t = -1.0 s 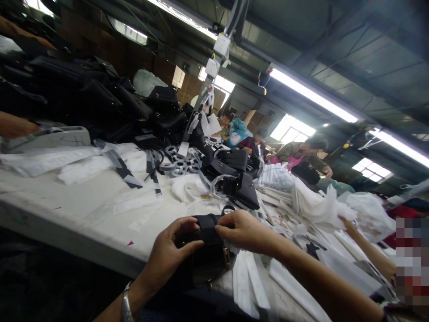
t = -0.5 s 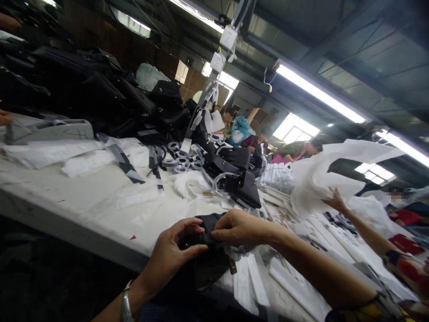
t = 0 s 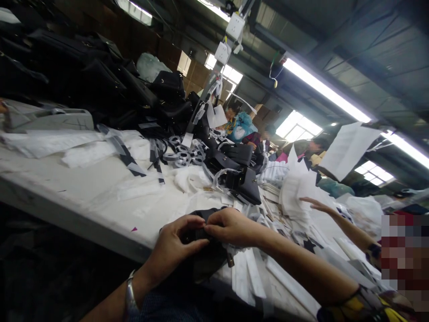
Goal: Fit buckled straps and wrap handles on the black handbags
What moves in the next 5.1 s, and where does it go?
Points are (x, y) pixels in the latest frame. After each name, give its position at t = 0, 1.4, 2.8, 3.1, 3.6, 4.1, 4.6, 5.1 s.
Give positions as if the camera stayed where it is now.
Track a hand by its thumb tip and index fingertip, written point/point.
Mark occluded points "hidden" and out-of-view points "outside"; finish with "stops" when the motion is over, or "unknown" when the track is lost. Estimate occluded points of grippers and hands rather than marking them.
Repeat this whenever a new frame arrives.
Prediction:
black handbag with gold clasp: (206, 255) (196, 244) (214, 244) (208, 245) (204, 248) (206, 247) (208, 250) (209, 256)
black buckled strap: (204, 224) (166, 230) (209, 216) (211, 217) (201, 229) (199, 231) (216, 219) (223, 227)
left hand: (206, 243)/(202, 225) (89, 272)/(111, 258) (204, 222)/(206, 210) (203, 227)/(210, 221) (192, 235)/(193, 226) (203, 235)/(205, 224) (201, 235)/(201, 226) (204, 240)/(206, 232)
right hand: (205, 230)/(216, 240) (217, 206)/(208, 193) (230, 210)/(224, 199) (236, 214)/(228, 207) (215, 222)/(214, 224) (211, 233)/(210, 230) (248, 202)/(243, 186) (242, 214)/(223, 195)

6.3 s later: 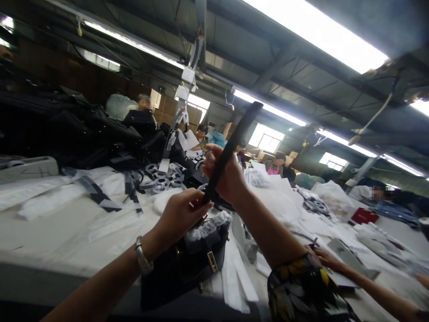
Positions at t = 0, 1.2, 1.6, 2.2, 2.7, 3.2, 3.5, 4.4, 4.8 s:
black handbag with gold clasp: (188, 264) (185, 260) (182, 263) (179, 265) (178, 266) (180, 271) (178, 269) (172, 257) (186, 261)
black buckled strap: (223, 163) (191, 201) (185, 233) (179, 236) (179, 238) (176, 246) (175, 243) (169, 235) (202, 219)
left hand: (209, 204)/(206, 203) (171, 236)/(169, 223) (175, 250)/(176, 239) (178, 249)/(175, 240) (180, 250)/(179, 241) (183, 254)/(181, 245) (177, 251)/(175, 236) (135, 261)/(137, 247) (205, 218)/(207, 225)
right hand: (230, 142)/(209, 153) (196, 197)/(193, 198) (196, 226)/(197, 232) (186, 234)/(192, 234) (186, 232)/(196, 240) (179, 241)/(189, 245) (175, 252)/(180, 238) (187, 230)/(169, 212) (224, 213)/(214, 223)

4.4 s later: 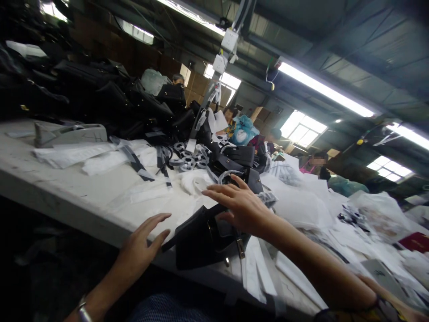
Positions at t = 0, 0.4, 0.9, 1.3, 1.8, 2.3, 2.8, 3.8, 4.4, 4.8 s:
black handbag with gold clasp: (206, 240) (220, 246) (233, 249) (233, 254) (234, 253) (238, 252) (235, 253) (257, 260) (261, 257) (264, 256)
black buckled strap: (204, 217) (239, 209) (249, 209) (252, 213) (256, 212) (254, 211) (252, 205) (262, 213) (259, 214) (258, 215)
left hand: (171, 232)/(171, 219) (244, 210)/(242, 216) (246, 218)/(242, 217) (249, 221)/(244, 218) (254, 221)/(250, 217) (248, 218)/(245, 215) (274, 190)/(263, 204) (277, 211)/(259, 218) (279, 206)/(262, 214) (273, 212)/(254, 221)
right hand: (220, 216)/(206, 195) (264, 208)/(247, 215) (281, 197)/(267, 195) (281, 209)/(264, 206) (255, 217)/(247, 207) (256, 213)/(246, 204) (255, 210)/(240, 209) (262, 218)/(253, 204) (255, 219)/(236, 227) (255, 219)/(237, 228)

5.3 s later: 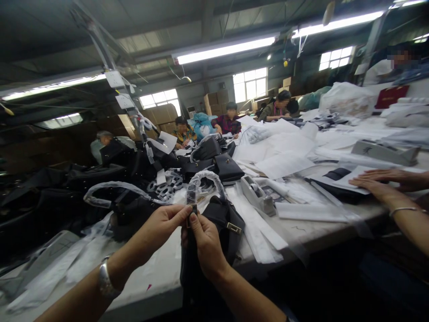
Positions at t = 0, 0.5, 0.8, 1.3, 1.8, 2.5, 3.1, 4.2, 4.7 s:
black handbag with gold clasp: (214, 241) (213, 242) (214, 241) (214, 240) (212, 243) (213, 243) (214, 243) (203, 255) (198, 258)
black buckled strap: (192, 213) (186, 214) (185, 214) (189, 213) (188, 215) (192, 212) (191, 215) (193, 222) (192, 232)
left hand: (195, 209)/(193, 226) (188, 206)/(195, 211) (192, 207)/(194, 214) (188, 209)/(199, 212) (188, 202)/(196, 207) (193, 205)/(201, 208) (195, 213)/(199, 212) (193, 233)/(199, 229) (185, 276)/(182, 266)
right hand: (193, 214)/(185, 232) (187, 220)/(179, 233) (185, 222)/(179, 237) (189, 219)/(183, 237) (190, 218)/(182, 233) (193, 214)/(189, 234) (189, 225)/(188, 218) (214, 205)/(213, 196) (210, 223)/(209, 211)

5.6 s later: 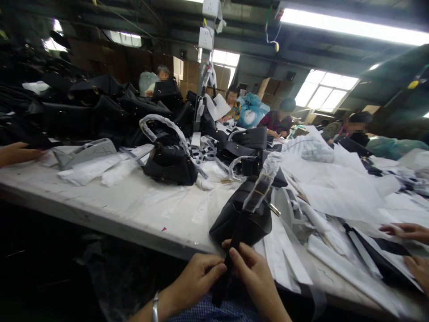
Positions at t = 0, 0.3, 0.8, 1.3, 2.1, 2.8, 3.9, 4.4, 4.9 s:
black buckled strap: (238, 234) (237, 230) (233, 231) (225, 235) (225, 244) (216, 241) (226, 232) (229, 220) (227, 224)
clear plastic wrapping film: hidden hidden (175, 203) (204, 234) (187, 266) (182, 285) (222, 242) (228, 222) (225, 227)
left hand: (222, 258)/(225, 272) (180, 199)/(177, 201) (176, 201)/(175, 195) (197, 245)/(199, 229) (198, 256)/(197, 260) (195, 264)/(197, 266) (229, 218)/(228, 217) (222, 231)/(230, 221) (221, 244)/(231, 238)
right hand: (233, 251)/(228, 248) (229, 245)/(222, 250) (226, 241)/(218, 246) (222, 240)/(213, 250) (233, 239)/(225, 232) (225, 234)/(218, 229) (235, 212)/(230, 218) (233, 210)/(232, 224) (230, 216)/(230, 233)

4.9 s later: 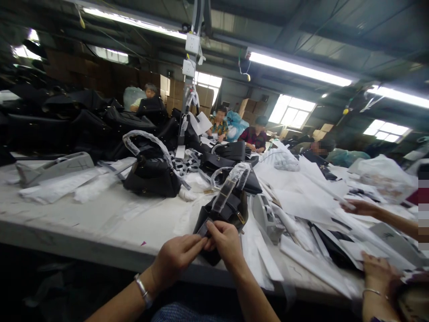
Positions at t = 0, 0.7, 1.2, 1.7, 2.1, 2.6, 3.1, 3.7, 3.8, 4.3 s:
black buckled strap: (204, 228) (206, 230) (206, 230) (206, 230) (207, 231) (205, 235) (207, 239) stops
clear plastic wrapping film: (202, 231) (205, 232) (205, 232) (205, 231) (206, 234) (202, 238) (205, 244) stops
left hand: (199, 247)/(208, 241) (204, 239)/(199, 235) (204, 240)/(197, 235) (204, 241)/(197, 237) (206, 240)/(202, 236) (202, 242)/(201, 240) (206, 245)/(206, 258) (207, 247)/(207, 261) (205, 246)/(205, 260) (207, 246)/(204, 265)
right hand: (207, 219)/(207, 236) (247, 217)/(242, 224) unknown

